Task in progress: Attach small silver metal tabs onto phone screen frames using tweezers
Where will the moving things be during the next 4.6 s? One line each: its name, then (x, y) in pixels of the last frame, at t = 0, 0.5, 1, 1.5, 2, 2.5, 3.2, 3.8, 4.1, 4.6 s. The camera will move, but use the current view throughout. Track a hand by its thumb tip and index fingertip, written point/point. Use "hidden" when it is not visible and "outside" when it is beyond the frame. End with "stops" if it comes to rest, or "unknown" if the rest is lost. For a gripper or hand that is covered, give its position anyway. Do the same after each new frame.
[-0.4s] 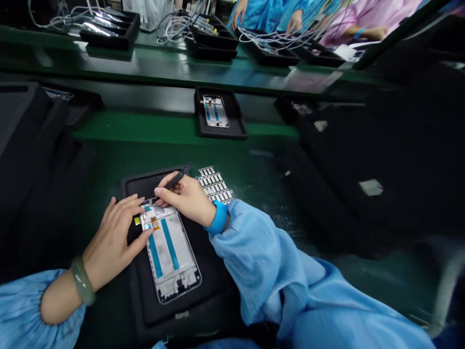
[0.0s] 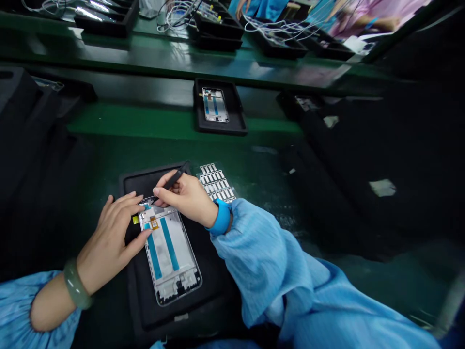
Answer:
black tweezers: (169, 183) (168, 183) (167, 183) (171, 167) (163, 182) (159, 187) (159, 185) (155, 184) (161, 179) (166, 175)
right hand: (152, 194)/(157, 188) (151, 193)/(156, 188) (152, 192)/(156, 189) (151, 177)/(153, 172) (152, 191)/(147, 176) (150, 193)/(142, 184) (147, 193)/(143, 185) (145, 192)/(141, 184) (149, 190)/(145, 180) (170, 171)/(162, 162)

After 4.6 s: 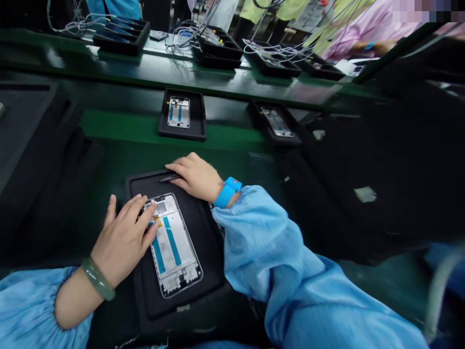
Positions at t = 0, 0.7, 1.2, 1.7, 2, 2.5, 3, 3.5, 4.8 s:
black tweezers: (170, 177) (173, 95) (181, 147) (196, 238) (212, 338) (245, 156) (236, 158) (237, 158) (171, 182)
black tray with phone frame: (177, 244) (125, 100) (106, 108) stops
black tray with phone frame: (182, 114) (182, 114) (174, 105) (188, 145) (166, 265) stops
left hand: (156, 225)/(158, 206) (136, 208)/(136, 187) (140, 211)/(140, 192) (134, 206)/(136, 185) (132, 203)/(130, 177) (197, 209)/(198, 186) (227, 212)/(224, 192) (228, 214)/(224, 191) (141, 230)/(140, 213)
right hand: (175, 174)/(167, 166) (173, 96)/(180, 103) (194, 130)/(190, 126) (206, 178)/(200, 171) (211, 332)/(205, 317) (228, 156)/(232, 158) (223, 158)/(227, 160) (222, 157)/(226, 159) (151, 189)/(157, 188)

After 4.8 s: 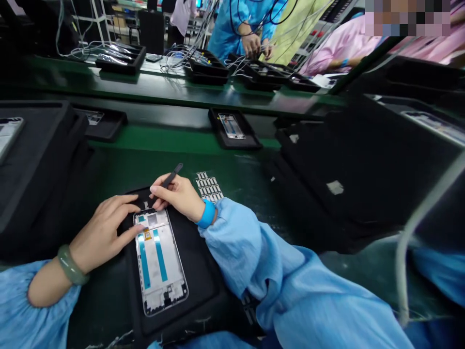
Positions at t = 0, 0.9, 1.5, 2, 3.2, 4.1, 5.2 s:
black tweezers: (166, 182) (162, 193) (158, 195) (163, 185) (145, 208) (155, 195) (149, 194)
small silver metal tab: (146, 205) (144, 213) (143, 214) (143, 213) hidden hidden hidden
left hand: (140, 227)/(139, 212) (140, 233)/(142, 222) (143, 233)/(148, 219) (145, 234)/(148, 216) stops
right hand: (149, 188)/(154, 188) (144, 202)/(149, 201) (143, 203)/(147, 202) (146, 193)/(151, 190) (141, 207)/(137, 204) (143, 201)/(144, 199) (139, 204)/(139, 199)

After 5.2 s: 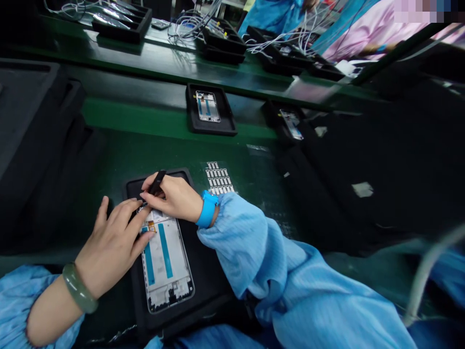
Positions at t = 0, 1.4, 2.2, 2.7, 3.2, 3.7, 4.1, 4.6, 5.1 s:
black tweezers: (155, 185) (163, 176) (179, 180) (189, 183) (276, 158) (241, 158) (239, 156) (239, 156) (257, 156)
black tray with phone frame: (170, 256) (173, 258) (111, 97) stops
black tray with phone frame: (210, 109) (210, 109) (193, 138) (187, 149) (179, 257) stops
small silver metal tab: hidden hidden hidden hidden hidden hidden hidden (216, 168) (228, 166)
left hand: (150, 231)/(151, 208) (150, 231)/(154, 212) (129, 208)/(128, 185) (132, 209)/(130, 185) (148, 209)/(149, 184) (238, 221)/(234, 193) (235, 218)/(230, 194) (234, 217)/(230, 194) (233, 205)/(231, 189)
right hand: (143, 196)/(143, 190) (167, 180)/(160, 172) unknown

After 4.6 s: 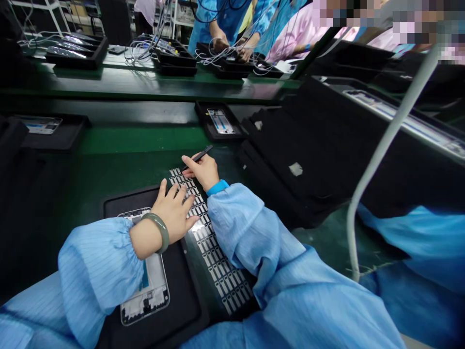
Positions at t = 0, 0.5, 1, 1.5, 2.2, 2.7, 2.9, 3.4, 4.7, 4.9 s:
black tweezers: (197, 159) (204, 157) (170, 183) (153, 190) (148, 196) (145, 197) (142, 198) (154, 185) (141, 199) (143, 197)
small silver metal tab: (179, 174) (182, 170) (142, 205) (129, 211) (126, 216) (126, 216) (124, 217) hidden hidden hidden
left hand: (199, 215)/(194, 195) (192, 205)/(191, 191) (148, 209)/(144, 217) (126, 248)/(125, 225) (127, 248)/(124, 228) (126, 245)/(129, 220) (125, 244)/(131, 221) (131, 246)/(132, 221) stops
right hand: (182, 157)/(189, 160) (190, 152)/(193, 160) (147, 187)/(158, 187) (131, 194)/(143, 195) (124, 204)/(139, 204) (123, 203)/(138, 204) (120, 203)/(135, 204) (127, 189)/(140, 192) (126, 201)/(128, 199) (127, 200)/(129, 198)

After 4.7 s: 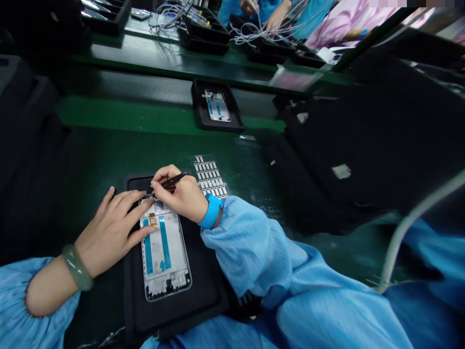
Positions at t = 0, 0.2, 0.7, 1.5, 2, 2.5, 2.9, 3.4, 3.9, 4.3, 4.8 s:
black tweezers: (169, 183) (171, 181) (160, 190) (168, 180) (160, 183) (166, 176) (166, 180) (164, 178) (163, 184) (178, 167) (212, 94)
black tray with phone frame: (171, 250) (171, 250) (171, 250) (171, 250) (171, 250) (171, 250) (171, 250) (171, 250) (171, 250) (172, 246) (159, 100)
left hand: (152, 229)/(155, 200) (152, 229)/(155, 201) (152, 229)/(153, 202) (152, 228)/(154, 202) (152, 229)/(154, 201) (154, 223)/(155, 195) (151, 224)/(153, 200) (150, 225)/(153, 201) (151, 223)/(153, 202) (151, 219)/(155, 204) (142, 221)/(143, 187)
right hand: (154, 183)/(154, 181) (154, 182)/(155, 180) (151, 187)/(149, 187) (151, 184)/(152, 182) (148, 184)/(148, 183) (148, 179)/(149, 179) (154, 180)/(153, 180) (149, 180)/(151, 180) (148, 185)/(149, 185) (176, 169)/(172, 164) (204, 98)/(210, 104)

